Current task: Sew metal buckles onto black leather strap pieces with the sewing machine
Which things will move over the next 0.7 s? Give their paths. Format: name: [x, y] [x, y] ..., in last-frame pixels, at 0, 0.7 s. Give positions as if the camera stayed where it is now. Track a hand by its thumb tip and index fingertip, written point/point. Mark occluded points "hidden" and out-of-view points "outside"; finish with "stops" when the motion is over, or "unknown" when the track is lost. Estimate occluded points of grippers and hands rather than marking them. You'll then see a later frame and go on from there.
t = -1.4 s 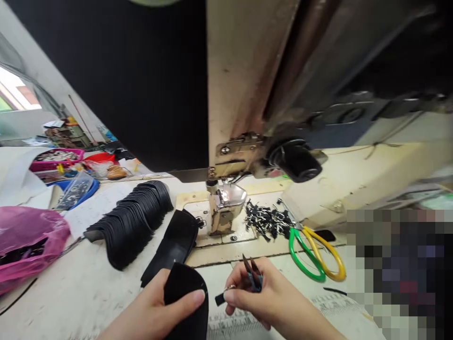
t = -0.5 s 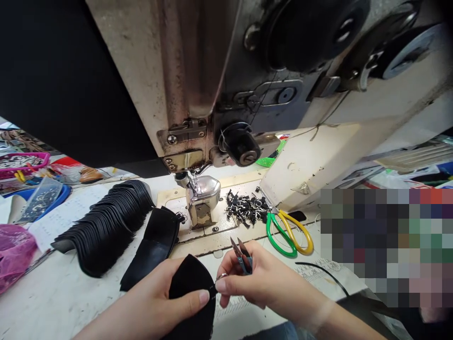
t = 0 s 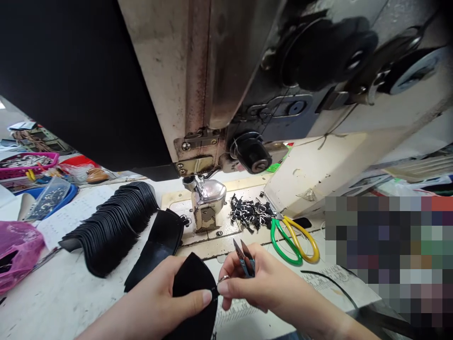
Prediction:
black leather strap piece: [195, 295] [190, 277]
metal buckle with black tab: [219, 287] [213, 279]
small thread snips: [245, 260] [239, 251]
left hand: [212, 290]/[202, 278] [204, 278]/[195, 265]
right hand: [218, 288]/[225, 280] [212, 277]/[219, 267]

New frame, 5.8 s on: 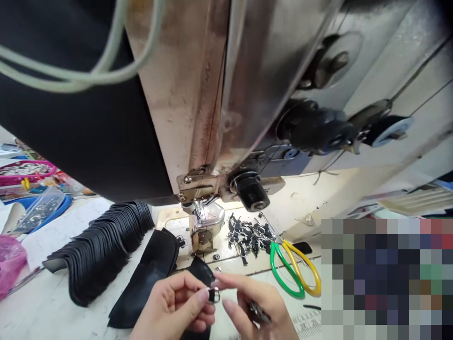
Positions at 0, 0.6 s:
left hand: [216, 290]/[209, 301] [211, 309]/[211, 319]

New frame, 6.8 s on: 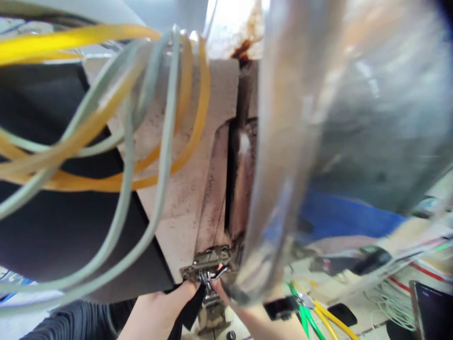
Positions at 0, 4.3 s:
black leather strap piece: [190, 310] outside

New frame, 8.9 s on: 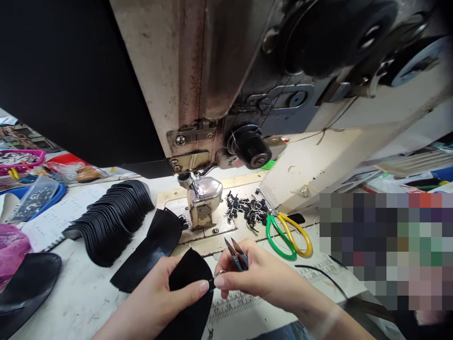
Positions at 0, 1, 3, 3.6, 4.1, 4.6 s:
small thread snips: [237, 256] [229, 248] hidden hidden hidden hidden
metal buckle with black tab: [215, 280] [212, 275] [202, 204] hidden hidden hidden
black leather strap piece: [190, 293] [186, 288] [185, 225] stops
left hand: [208, 278]/[202, 269] [203, 273]/[196, 266] [198, 181]/[201, 181] [201, 176]/[207, 185] [200, 176]/[202, 182] [191, 184]/[197, 190]
right hand: [213, 288]/[221, 277] [207, 281]/[216, 272] [196, 181]/[189, 183] [203, 182]/[202, 178] [196, 176]/[195, 164] [204, 175]/[199, 178]

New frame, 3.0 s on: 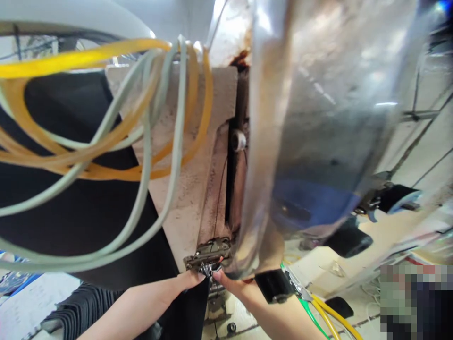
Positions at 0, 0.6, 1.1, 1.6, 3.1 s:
metal buckle with black tab: [210, 273] hidden hidden hidden [219, 331]
black leather strap piece: [190, 310] [190, 307] [189, 308] [188, 310] outside
left hand: [208, 268]/[211, 265] [212, 265]/[218, 275] [210, 263]/[213, 266] [201, 268]/[206, 275] unknown
right hand: [206, 269]/[198, 266] [214, 270]/[212, 260] [206, 262]/[204, 240] [214, 260]/[209, 260] unknown

